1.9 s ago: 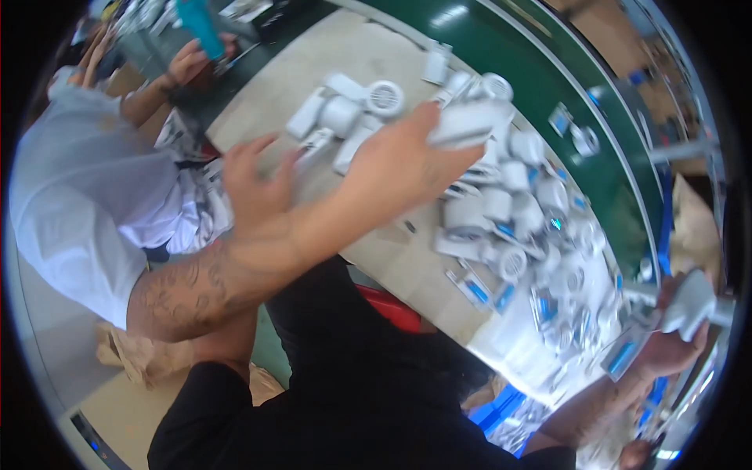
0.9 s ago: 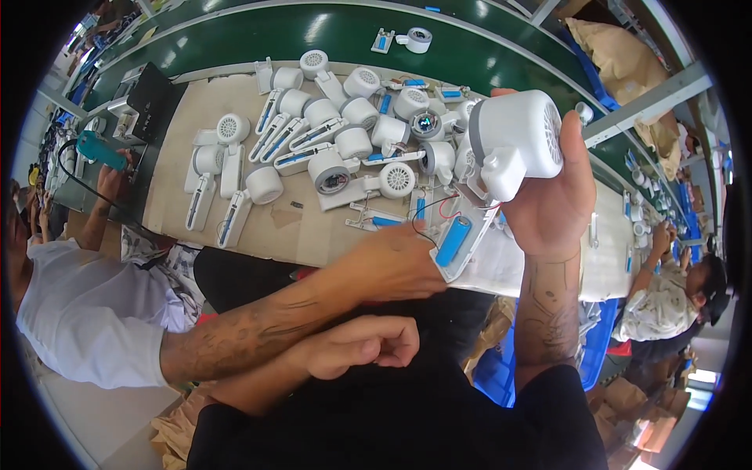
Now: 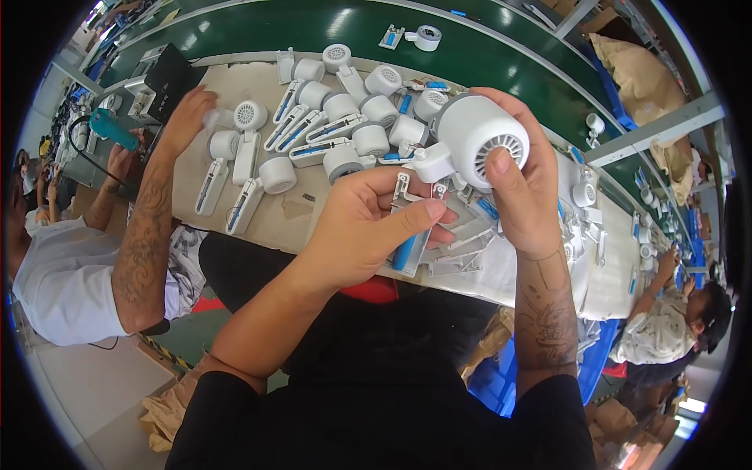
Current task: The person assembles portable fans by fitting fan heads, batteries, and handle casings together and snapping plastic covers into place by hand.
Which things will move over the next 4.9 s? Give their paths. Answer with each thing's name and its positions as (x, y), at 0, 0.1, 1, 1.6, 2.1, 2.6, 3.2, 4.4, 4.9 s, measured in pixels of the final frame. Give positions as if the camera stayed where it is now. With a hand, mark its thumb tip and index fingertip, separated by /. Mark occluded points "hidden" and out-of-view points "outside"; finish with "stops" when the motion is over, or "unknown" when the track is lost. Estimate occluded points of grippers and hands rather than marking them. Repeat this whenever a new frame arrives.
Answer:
white folding handheld fan: (452, 168) (455, 168) (451, 208) (404, 148) (335, 184) (357, 168) (385, 172) (221, 166) (230, 163)
white folding handheld fan: (415, 38) (415, 38) (415, 38) (415, 38) (415, 38) (415, 38) (415, 38) (415, 38) (338, 21)
white plastic handle cover: hidden hidden hidden hidden (474, 230) (466, 213) (418, 212) hidden hidden
left hand: (437, 206)/(444, 191) (436, 207)/(443, 193) (456, 253)/(457, 226) (412, 152)/(428, 143) (339, 193)/(349, 177) (343, 167)/(373, 167) (399, 191)/(402, 170) (233, 182)/(224, 172) (181, 183)/(203, 179)
right hand: (488, 152)/(476, 95) (494, 154)/(480, 95) (456, 197)/(441, 158) (497, 212)/(505, 212) (477, 246)/(471, 234) (486, 216)/(478, 198) (415, 217)/(427, 197) (378, 24)/(372, 5) (355, 30)/(365, 9)

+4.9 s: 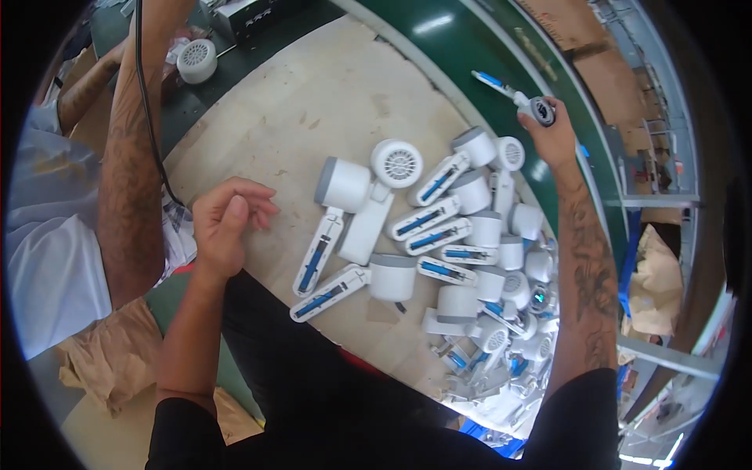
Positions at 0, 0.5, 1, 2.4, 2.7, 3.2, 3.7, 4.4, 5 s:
white folding handheld fan: (525, 103) (556, 347) (534, 377) (470, 319) (488, 318) (503, 339) (473, 327) (499, 307) (247, 215)
white plastic handle cover: hidden hidden hidden (493, 382) (506, 384) (514, 383) (490, 375) (509, 355) hidden
left hand: (237, 195)/(267, 192) (502, 317)/(516, 309) (516, 398)/(522, 388) (480, 345)/(475, 348) (505, 347)/(499, 341) (518, 370)/(519, 357) (497, 370)/(499, 339) (507, 339)/(506, 323) (261, 262)/(225, 256)
right hand: (522, 116)/(542, 101) (564, 380)/(617, 321) (545, 425)/(590, 372) (495, 392)/(496, 386) (511, 391)/(518, 387) (515, 386)/(520, 375) (481, 388)/(476, 375) (508, 376)/(481, 376) (591, 216)/(602, 204)

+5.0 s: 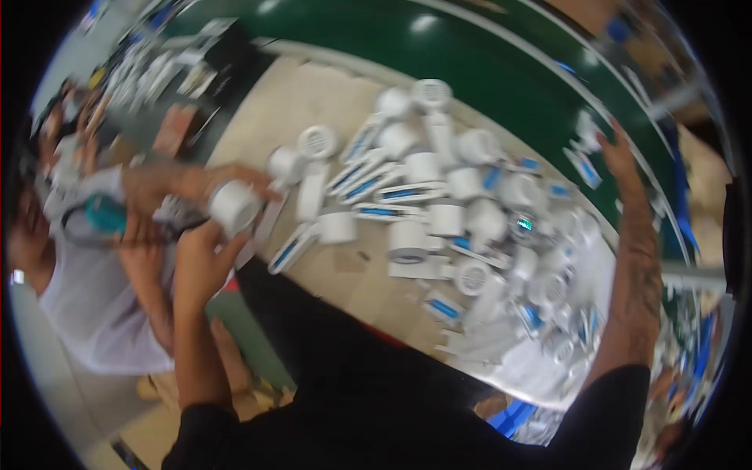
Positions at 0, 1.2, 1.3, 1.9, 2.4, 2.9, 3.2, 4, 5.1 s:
white folding handheld fan: (231, 217) (269, 225) stops
white folding handheld fan: (584, 143) (500, 251) (500, 246) (494, 237) (502, 243) (481, 247) (435, 227) (404, 219) (415, 237)
left hand: (239, 242)/(219, 244) (459, 356)/(486, 304) (462, 362)/(488, 300) (444, 285)/(473, 294) (469, 320)/(485, 300) (475, 345)/(486, 324) (443, 296)/(460, 296) (445, 281)/(455, 247) (451, 302)/(463, 267)
right hand: (585, 125)/(594, 108) (520, 295)/(556, 234) (521, 291)/(558, 231) (529, 330)/(567, 225) (532, 348)/(567, 239) (506, 341)/(494, 272) (477, 280)/(491, 204) (464, 302)/(478, 288) (467, 315)/(482, 308)

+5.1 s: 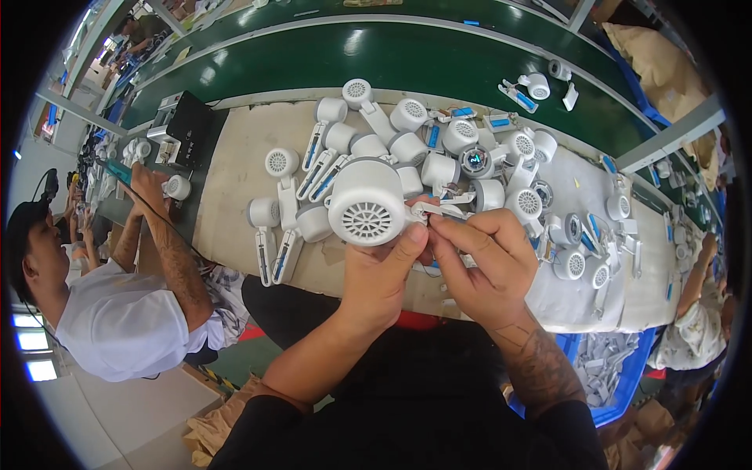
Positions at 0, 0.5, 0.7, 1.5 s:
white folding handheld fan: (396, 211) (396, 212) (395, 214) (364, 213)
left hand: (417, 226)/(422, 198) (419, 226)/(423, 199) (419, 227)/(422, 200) (367, 219)/(375, 211)
right hand: (441, 238)/(442, 217) (442, 237)/(444, 218) (442, 238)/(446, 218) (457, 266)/(484, 244)

